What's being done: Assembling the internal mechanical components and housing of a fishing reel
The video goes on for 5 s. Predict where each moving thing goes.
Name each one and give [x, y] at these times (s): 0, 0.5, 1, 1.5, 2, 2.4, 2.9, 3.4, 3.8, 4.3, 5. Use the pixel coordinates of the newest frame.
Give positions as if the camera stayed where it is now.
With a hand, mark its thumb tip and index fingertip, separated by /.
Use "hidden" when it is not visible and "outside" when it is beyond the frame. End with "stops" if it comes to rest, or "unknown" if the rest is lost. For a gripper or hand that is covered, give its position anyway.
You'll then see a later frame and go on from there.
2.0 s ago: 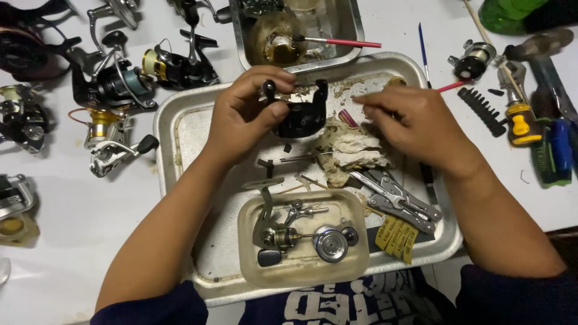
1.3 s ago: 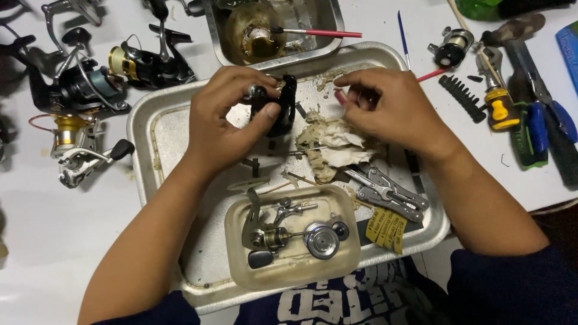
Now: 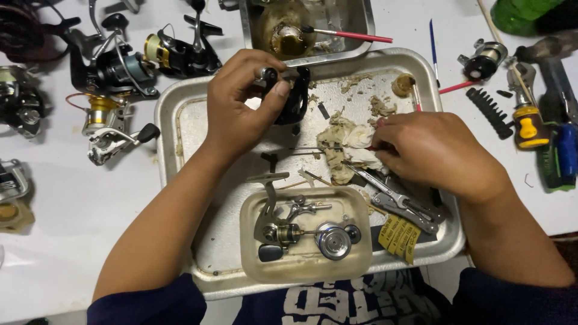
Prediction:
black reel rotor: [289, 97] [283, 95] [275, 93] [269, 89] [274, 91] [277, 96] [275, 95] [274, 93] [271, 91] [281, 98] [289, 104]
red-handled screwdriver: [361, 147] [368, 146] [379, 115] [369, 120] [382, 134] [377, 128] [372, 128] [375, 128] [371, 120] [371, 126] [375, 121]
silver bail wire with line roller: [266, 75] [261, 74] [265, 75] [267, 76] [278, 84] [284, 88] [281, 87] [279, 85] [276, 82] [286, 89] [294, 95]
left hand: [285, 82]/[285, 77] [279, 80]/[283, 79] [285, 79]/[279, 72] [283, 83]/[280, 71] [294, 89]/[280, 80] [294, 91]/[281, 80] [292, 89]/[279, 80] [290, 88]/[276, 82] [286, 84]/[272, 75] [289, 91]/[280, 81] [296, 98]/[290, 83]
right hand: [380, 155]/[378, 149] [377, 150]/[383, 151] [393, 138]/[379, 109] [388, 140]/[374, 115] [393, 146]/[356, 125] [389, 143]/[362, 119] [383, 146]/[361, 122] [387, 142]/[364, 124] [392, 132]/[364, 115] [374, 130]/[367, 128] [367, 127]/[370, 123]

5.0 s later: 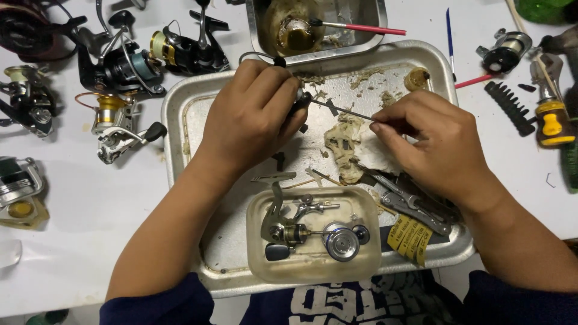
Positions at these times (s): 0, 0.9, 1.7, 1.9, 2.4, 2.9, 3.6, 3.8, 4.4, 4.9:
black reel rotor: [294, 103] [299, 109] [302, 111] [302, 111] [305, 112] [303, 111] [303, 111] [303, 110] [299, 105] [295, 105]
red-handled screwdriver: [384, 123] [381, 128] [387, 127] [388, 125] [391, 124] [386, 123] [387, 122] [388, 120] [390, 114] [397, 115]
silver bail wire with line roller: [299, 94] [302, 100] [304, 101] [305, 101] [307, 104] [304, 102] [304, 102] [305, 103] [300, 97] [297, 95]
left hand: [302, 97]/[295, 81] [308, 102]/[298, 90] [311, 109]/[301, 90] [313, 109]/[303, 90] [314, 110]/[303, 90] [313, 110]/[304, 86] [313, 110]/[303, 86] [315, 110]/[309, 83] [314, 101]/[308, 75] [311, 101]/[303, 71]
right hand: [376, 126]/[380, 121] [377, 130]/[367, 118] [379, 128]/[370, 116] [381, 125]/[371, 116] [380, 123]/[374, 116] [375, 125]/[372, 115] [373, 125]/[371, 116] [378, 118]/[372, 116] [381, 115]/[372, 113] [380, 119]/[365, 108]

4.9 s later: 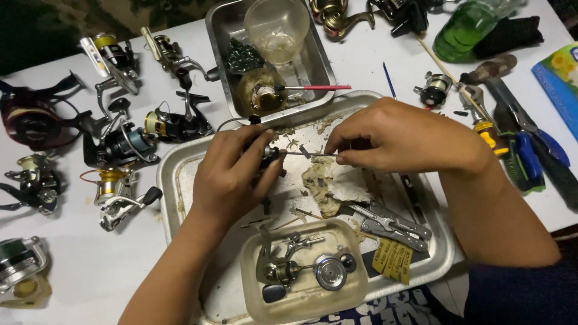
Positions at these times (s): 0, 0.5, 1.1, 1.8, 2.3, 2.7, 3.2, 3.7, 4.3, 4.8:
black reel rotor: [268, 160] [269, 137] [266, 132] [269, 134] [270, 135] [269, 135] [270, 135] [271, 137] [272, 137] [281, 147]
red-handled screwdriver: [350, 156] [344, 133] [326, 120] [325, 124] [327, 127] [323, 128] [323, 129] [322, 132] [323, 130] [325, 135]
silver bail wire with line roller: [268, 152] [270, 130] [266, 126] [268, 129] [269, 130] [268, 130] [268, 131] [269, 133] [269, 133] [280, 142]
left hand: [281, 155]/[270, 133] [283, 137]/[268, 114] [280, 134]/[264, 112] [282, 136]/[268, 118] [283, 135]/[268, 117] [282, 136]/[267, 119] [281, 136]/[266, 124] [284, 138]/[267, 126] [283, 138]/[267, 128] [289, 145]/[275, 135]
right hand: [337, 161]/[325, 154] [335, 142]/[326, 134] [323, 124]/[310, 119] [318, 128]/[314, 126] [318, 131]/[312, 126] [315, 133]/[309, 127] [312, 133]/[306, 124] [311, 136]/[308, 128] [312, 134]/[304, 126] [290, 149]/[291, 140]

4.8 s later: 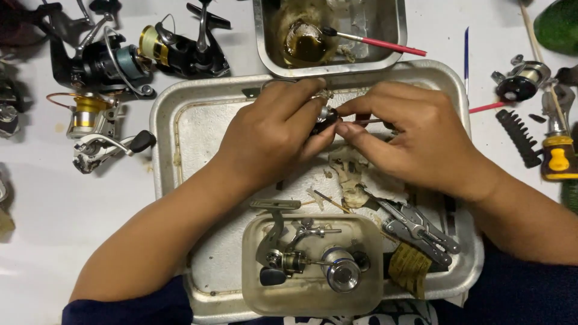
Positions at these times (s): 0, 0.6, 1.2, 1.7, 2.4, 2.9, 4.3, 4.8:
black reel rotor: [323, 120] [331, 126] [333, 128] [318, 113] [288, 89] [321, 121] [347, 137] [356, 144]
silver bail wire with line roller: [323, 113] [330, 120] [333, 122] [319, 107] [272, 54] [307, 86] [313, 72] [317, 72]
left hand: [335, 120]/[320, 102] [334, 124]/[321, 107] [342, 128]/[324, 112] [329, 112]/[311, 99] [298, 60]/[291, 57] [337, 103]/[333, 85] [309, 79]/[331, 74] [316, 87]/[325, 57]
right hand: [338, 127]/[342, 114] [345, 128]/[345, 125] [353, 129]/[353, 127] [356, 128]/[357, 127] [366, 137]/[348, 113] [325, 175]/[343, 72] [362, 139]/[341, 119] [365, 147]/[353, 128]

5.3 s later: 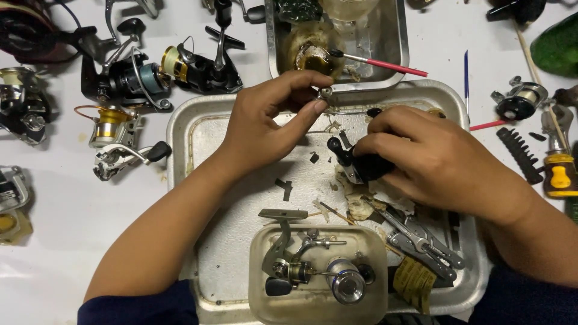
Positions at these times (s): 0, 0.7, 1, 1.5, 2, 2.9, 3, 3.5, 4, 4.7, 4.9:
black reel rotor: [365, 163] [370, 165] [370, 164] [369, 158] [367, 156] [384, 133] [383, 133] [378, 127] [361, 141] [364, 158] [361, 162]
silver bail wire with line roller: [324, 93] [322, 94] [322, 92] [321, 93] [322, 94] [319, 108] [316, 112] [326, 88] [334, 87] [346, 111] [355, 122]
left hand: [325, 106]/[330, 86] [324, 105]/[329, 82] [324, 105]/[327, 84] [323, 105]/[326, 83] [323, 105]/[332, 82] [335, 128]/[327, 88] [337, 135]/[327, 93] [322, 115]/[320, 88] [326, 100]/[338, 85] [337, 123]/[344, 117] [342, 133]/[351, 129]
right hand: [380, 164]/[363, 146] [387, 167]/[365, 151] [384, 169]/[366, 149] [384, 165]/[368, 144] [383, 160]/[365, 142] [390, 135]/[379, 112] [394, 137]/[377, 112] [382, 130]/[381, 106] [364, 145]/[366, 126] [380, 176]/[369, 149] [383, 120]/[390, 112]

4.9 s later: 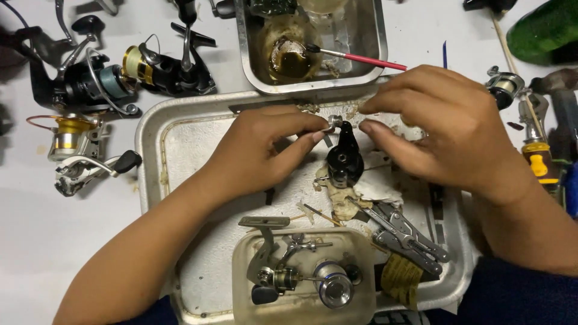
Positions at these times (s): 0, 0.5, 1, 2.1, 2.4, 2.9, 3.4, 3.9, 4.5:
silver bail wire with line roller: [331, 124] [337, 130] stops
left hand: [319, 136]/[328, 131] [319, 146]/[335, 136] [322, 150]/[335, 139] stops
right hand: [360, 121]/[367, 112] [341, 130]/[354, 120] [344, 132]/[355, 124] [346, 136]/[357, 128] [346, 136]/[355, 126] [342, 136]/[358, 129] [343, 136]/[355, 125] [343, 135]/[359, 127] [350, 131]/[358, 128]

